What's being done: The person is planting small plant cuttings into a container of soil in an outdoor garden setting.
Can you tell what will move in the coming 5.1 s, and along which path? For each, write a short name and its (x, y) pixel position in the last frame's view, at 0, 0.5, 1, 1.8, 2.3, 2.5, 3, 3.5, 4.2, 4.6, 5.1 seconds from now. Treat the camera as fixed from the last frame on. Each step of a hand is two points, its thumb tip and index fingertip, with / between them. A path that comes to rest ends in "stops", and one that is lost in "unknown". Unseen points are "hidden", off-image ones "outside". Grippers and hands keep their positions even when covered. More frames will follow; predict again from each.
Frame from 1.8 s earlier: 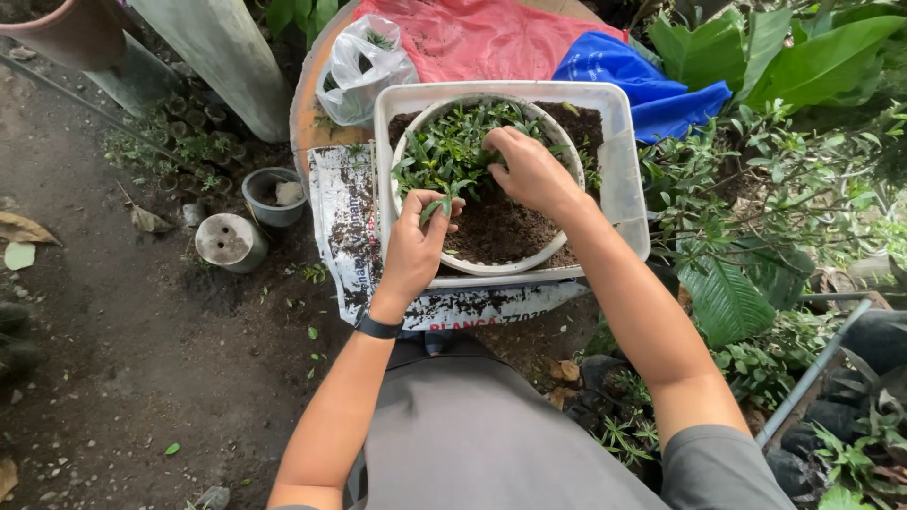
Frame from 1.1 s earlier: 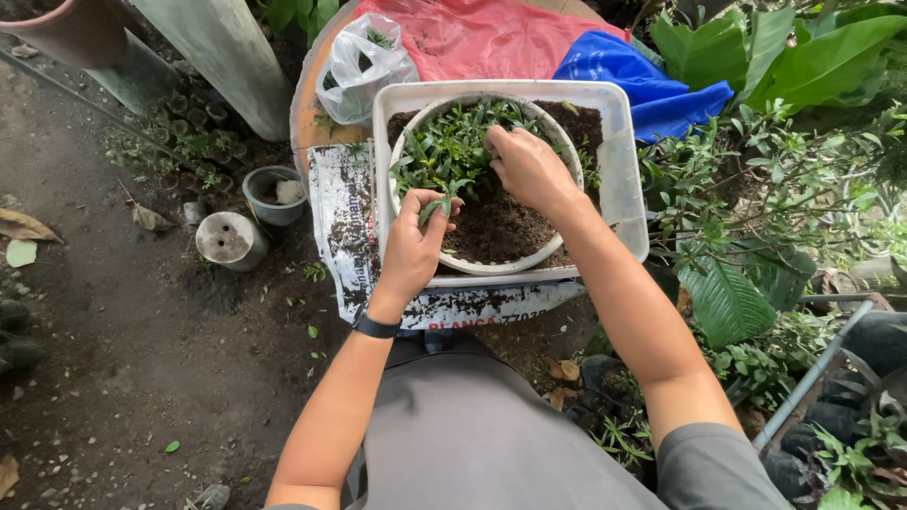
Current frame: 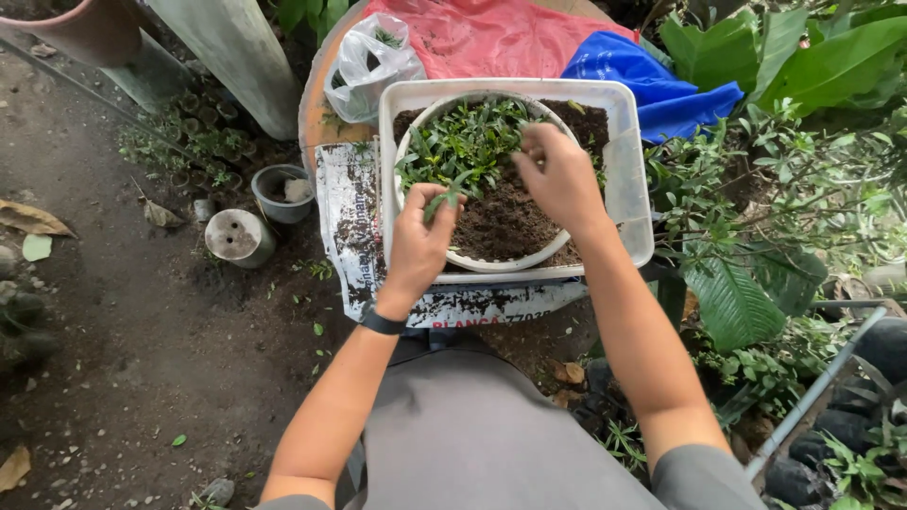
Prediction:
green leafy plant cutting: (446, 195) hidden hidden (441, 206) (440, 207) (440, 206) (440, 203) (440, 204) (439, 205) (438, 204) (495, 212)
left hand: (454, 204)/(456, 204) (702, 344)/(753, 342) (698, 344)/(732, 347) (443, 204)/(436, 196) (445, 207)/(437, 198) (444, 204)/(435, 195) (441, 204)/(433, 196) (442, 205)/(434, 198) (442, 205)/(434, 198) (440, 204)/(433, 198) (487, 220)/(479, 220)
right hand: (515, 155)/(525, 131) (566, 167)/(566, 159) (545, 176)/(547, 168) (513, 197)/(512, 179) (522, 216)/(522, 190) (480, 227)/(471, 204) (468, 253)/(449, 242) (543, 249)/(541, 218) (494, 261)/(505, 239) (516, 253)/(483, 242) (617, 227)/(602, 210)

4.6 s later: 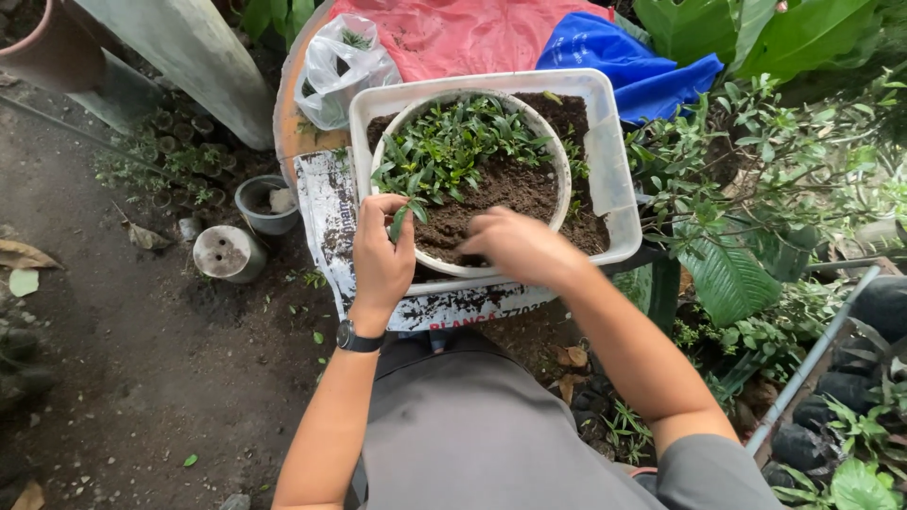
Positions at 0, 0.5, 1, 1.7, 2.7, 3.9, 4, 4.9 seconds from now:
green leafy plant cutting: (407, 211) (467, 214) (461, 213) (456, 213) (456, 214) (456, 217) (454, 214) (467, 211)
small green plant cutting: (575, 181) (575, 181) (596, 186) (522, 144) (486, 148) (484, 149) (479, 152) hidden
left hand: (409, 211)/(401, 205) (459, 222)/(452, 223) (452, 222)/(443, 224) (447, 220)/(439, 222) (448, 222)/(439, 221) (447, 223)/(438, 222) (445, 221)/(437, 219) (456, 220)/(457, 210)
right hand: (493, 253)/(459, 244) (597, 214)/(580, 199) (606, 207)/(594, 189) (516, 161)/(516, 117) (491, 166)/(482, 127) (491, 169)/(480, 123) (490, 169)/(476, 123) (513, 206)/(508, 216)

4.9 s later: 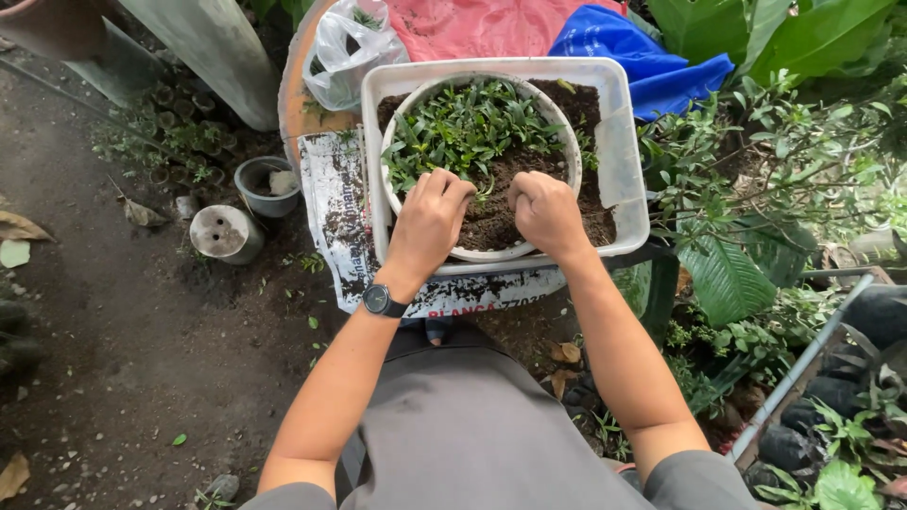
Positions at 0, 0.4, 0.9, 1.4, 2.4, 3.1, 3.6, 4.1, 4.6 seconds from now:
green leafy plant cutting: (479, 191) (477, 196) (477, 193) (474, 182) (522, 123) (510, 122) hidden hidden hidden
left hand: (468, 200)/(469, 190) (466, 201)/(465, 188) (466, 194)/(460, 183) (470, 204)/(463, 193) (472, 207)/(463, 197) (473, 206)/(464, 196) (470, 200)/(463, 191) (411, 171)/(409, 160) (417, 176)/(414, 165)
right hand: (525, 190)/(519, 200) (510, 185)/(505, 166) (502, 201)/(491, 167) (480, 201)/(483, 169) (525, 141)/(522, 112) (519, 145)/(516, 123) (503, 183)/(504, 167) (481, 211)/(469, 190) (512, 213)/(490, 205)

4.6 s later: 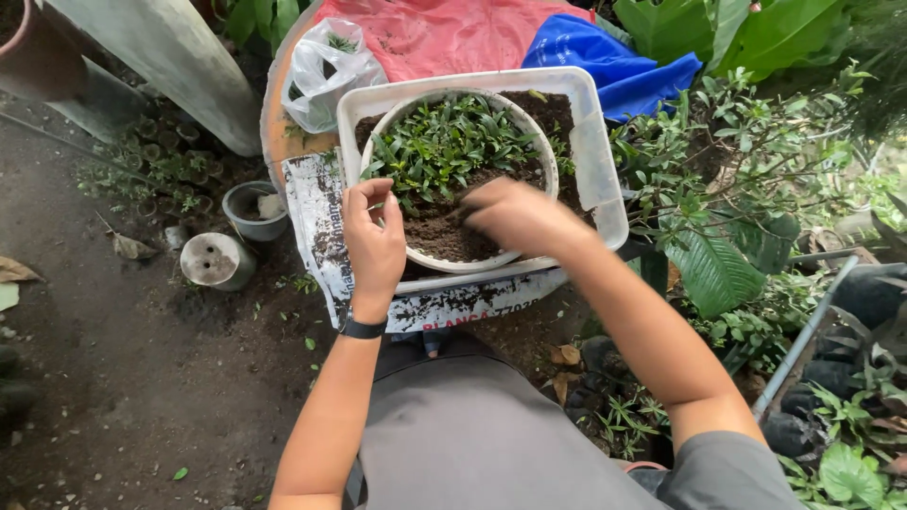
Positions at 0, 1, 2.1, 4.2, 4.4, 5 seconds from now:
small green plant cutting: (561, 156) (561, 156) (560, 144) (505, 160) (511, 153) (507, 152)
left hand: (392, 196)/(388, 186) (423, 230)/(423, 219) (438, 222)/(437, 206) stops
right hand: (490, 226)/(468, 219) (484, 182)/(484, 181) (580, 172)/(572, 154) (507, 167)/(505, 158) stops

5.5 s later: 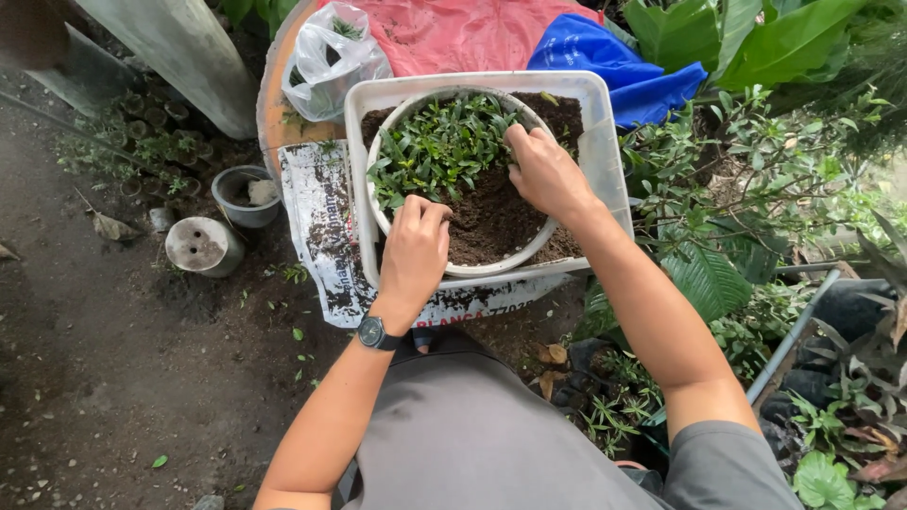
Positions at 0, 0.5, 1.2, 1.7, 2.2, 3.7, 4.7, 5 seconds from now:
tiny green plant cutting: hidden hidden (574, 145) (574, 145) (564, 136) (472, 234) (520, 149) (501, 151)
left hand: (447, 225)/(444, 214) (447, 225)/(445, 214) (449, 225)/(447, 215) (450, 225)/(449, 215) (449, 225)/(448, 216) (462, 233)/(457, 231) stops
right hand: (515, 167)/(514, 143) (520, 162)/(511, 140) (532, 183)/(539, 179) (524, 212)/(507, 210) (570, 132)/(559, 121) (483, 240)/(478, 227) (516, 166)/(519, 139) (505, 164)/(498, 140)

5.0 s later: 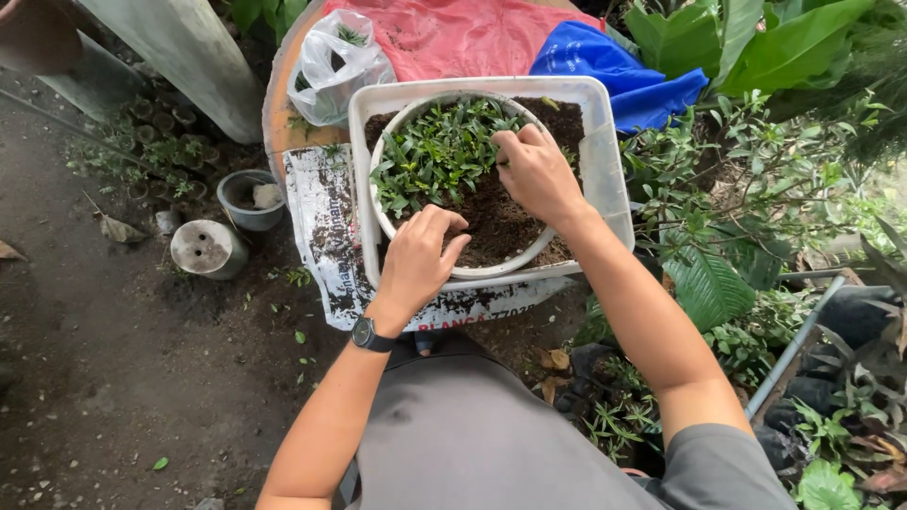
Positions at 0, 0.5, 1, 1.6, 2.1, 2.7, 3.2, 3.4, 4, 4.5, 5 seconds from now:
left hand: (466, 238)/(459, 227) (464, 239)/(457, 228) (462, 240)/(456, 226) (465, 241)/(459, 228) (465, 240)/(458, 228) (473, 250)/(468, 218) (426, 243)/(419, 226) (405, 246)/(400, 229) (441, 252)/(434, 229) (499, 235)/(503, 221) (491, 225)/(493, 212)
right hand: (504, 166)/(498, 143) (499, 170)/(490, 142) (496, 169)/(483, 137) (507, 207)/(507, 189) (497, 184)/(487, 174) (515, 238)/(509, 212) (527, 260)/(504, 256) (486, 263)/(463, 258) (539, 225)/(517, 214) (587, 172)/(578, 161) (573, 174)/(562, 162)

